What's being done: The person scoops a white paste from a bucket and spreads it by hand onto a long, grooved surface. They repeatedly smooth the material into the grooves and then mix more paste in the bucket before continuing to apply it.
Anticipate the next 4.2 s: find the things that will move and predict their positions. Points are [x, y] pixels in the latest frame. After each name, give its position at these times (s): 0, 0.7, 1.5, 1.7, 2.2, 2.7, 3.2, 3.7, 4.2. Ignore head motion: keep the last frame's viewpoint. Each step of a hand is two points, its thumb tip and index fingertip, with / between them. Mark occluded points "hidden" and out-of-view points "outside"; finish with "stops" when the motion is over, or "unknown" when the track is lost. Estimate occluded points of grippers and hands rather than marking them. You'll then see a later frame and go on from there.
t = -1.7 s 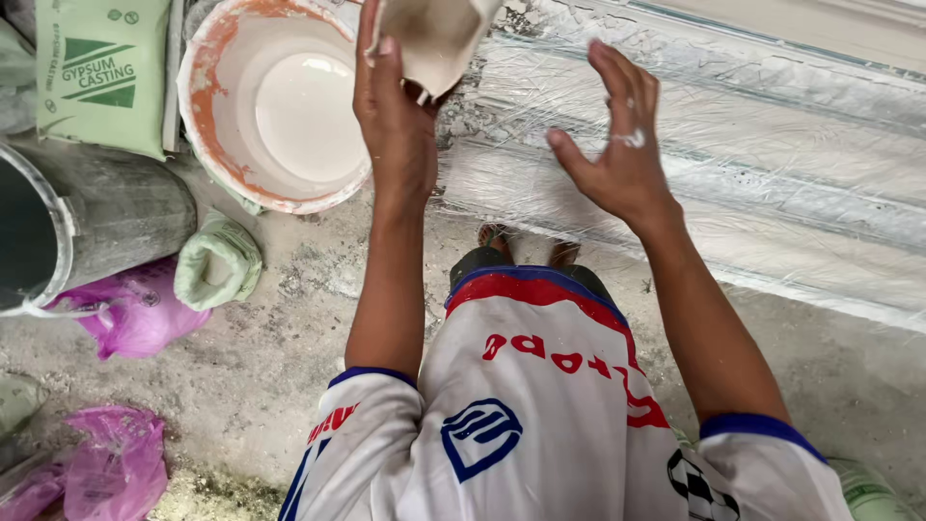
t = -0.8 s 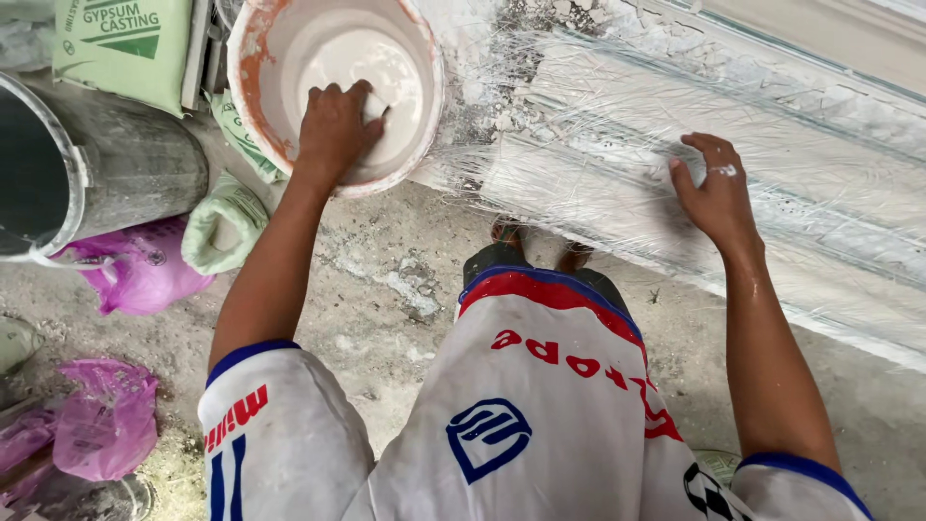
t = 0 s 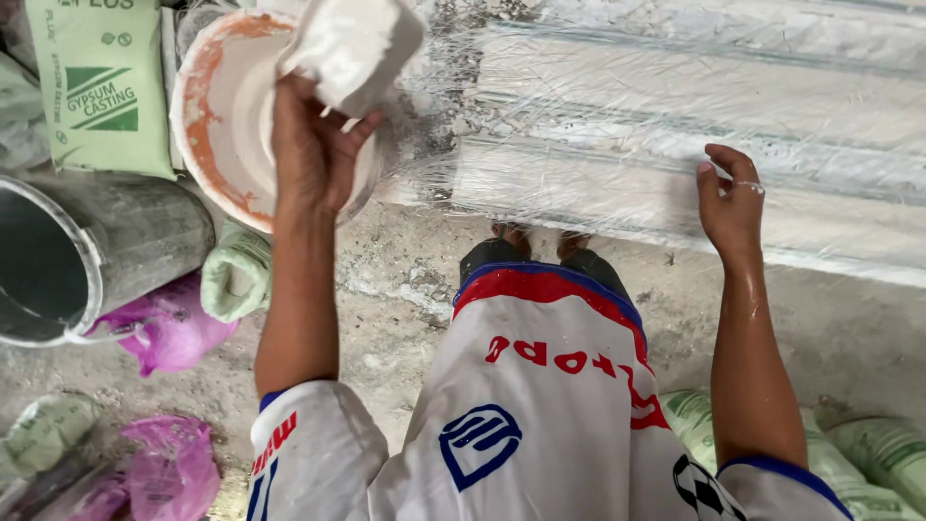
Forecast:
white plaster-coated plastic scoop: [352, 49] [478, 40] [648, 48] [754, 56] outside outside outside outside outside
left hand: [315, 71]/[312, 56] [453, 35]/[453, 16] [629, 37]/[628, 12] [735, 44]/[748, 17] outside outside outside outside outside
right hand: [709, 164]/[708, 149] [803, 242]/[804, 228] [863, 236]/[867, 223] outside outside outside outside outside outside

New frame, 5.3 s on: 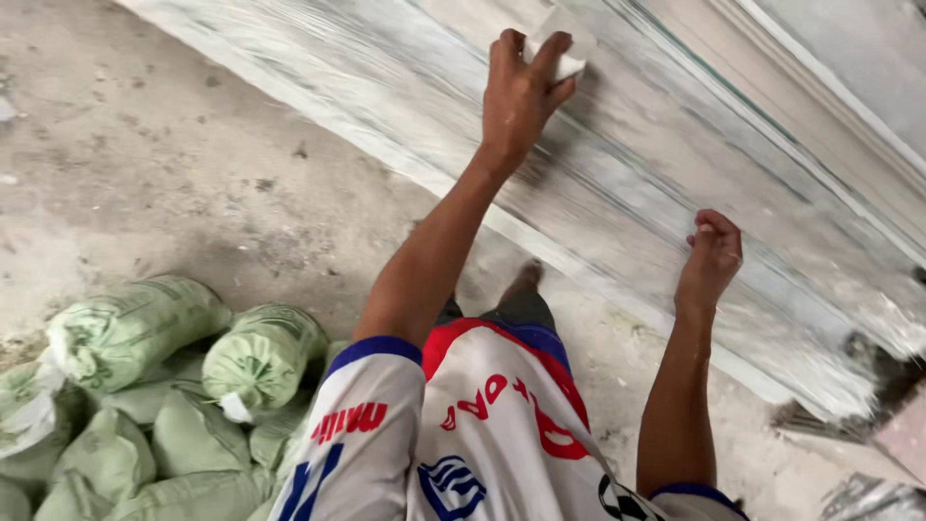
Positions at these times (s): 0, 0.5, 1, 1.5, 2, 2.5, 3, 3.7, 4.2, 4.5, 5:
white plaster-coated plastic scoop: [560, 46] outside outside outside outside outside outside outside outside outside hidden
left hand: [570, 79]/[564, 35] outside outside outside outside outside outside unknown
right hand: [707, 228]/[706, 214] [494, 32]/[493, 6] outside outside outside outside outside outside outside outside outside

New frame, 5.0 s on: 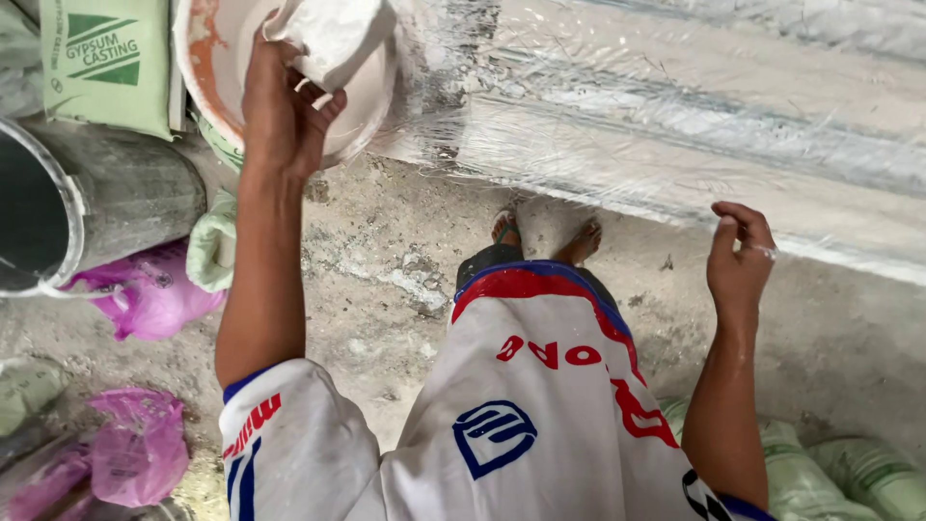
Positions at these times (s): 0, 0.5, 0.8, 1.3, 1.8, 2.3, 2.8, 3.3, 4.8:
white plaster-coated plastic scoop: [334, 36] [489, 115] [466, 117] [566, 135] [861, 184] outside outside outside outside
left hand: [296, 49]/[294, 17] [461, 116]/[460, 93] [448, 122]/[445, 92] [542, 135]/[551, 106] [843, 175]/[866, 154] outside outside outside outside
right hand: [732, 215]/[721, 206] [717, 240]/[707, 226] [734, 266]/[729, 249] [788, 300]/[783, 287] outside outside outside outside outside

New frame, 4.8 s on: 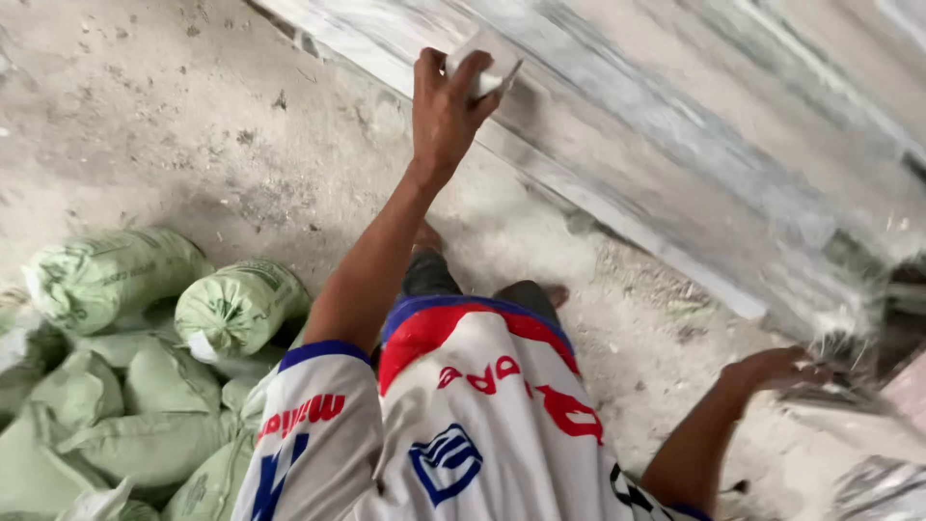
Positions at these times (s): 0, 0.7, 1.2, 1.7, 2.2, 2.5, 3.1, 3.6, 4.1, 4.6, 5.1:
white plaster-coated plastic scoop: [486, 64] outside outside outside outside outside outside outside outside outside hidden
left hand: [493, 93]/[485, 59] outside outside outside outside outside outside outside outside outside outside
right hand: [813, 354]/[839, 365] outside outside outside outside outside outside outside outside outside outside

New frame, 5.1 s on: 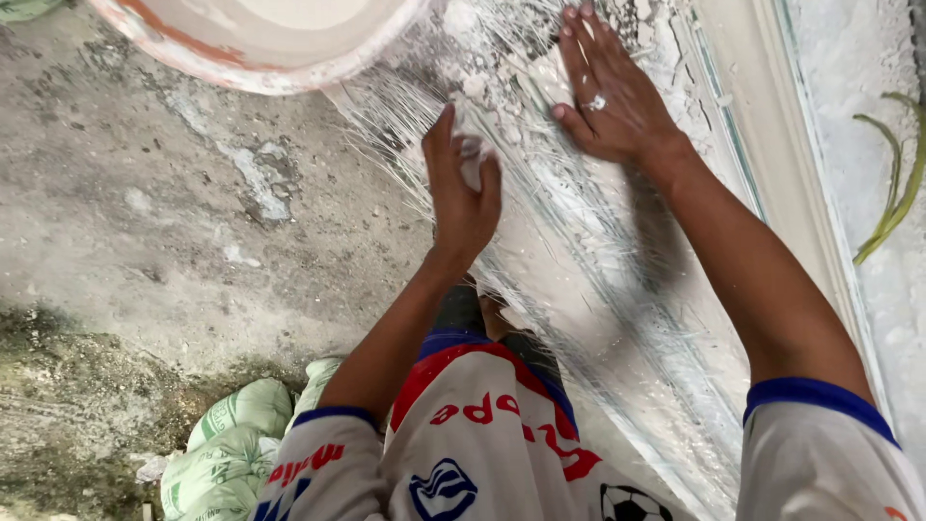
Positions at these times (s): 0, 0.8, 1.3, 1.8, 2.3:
left hand: [490, 151]/[452, 105] [580, 372]/[577, 353] [667, 469]/[637, 449] outside outside
right hand: [555, 107]/[565, 22] [673, 317]/[684, 266] [747, 436]/[760, 403] [793, 516]/[808, 498] unknown

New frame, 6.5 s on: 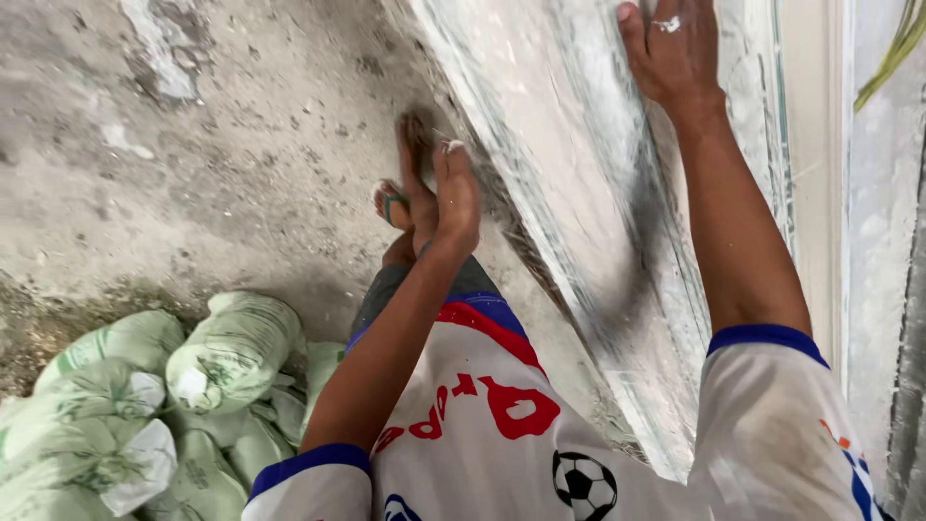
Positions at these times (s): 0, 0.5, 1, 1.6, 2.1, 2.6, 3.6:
left hand: [434, 159]/[439, 142] [388, 17]/[376, 10] outside/[351, 11] outside outside [354, 17]/[363, 26] [587, 385]/[582, 358]

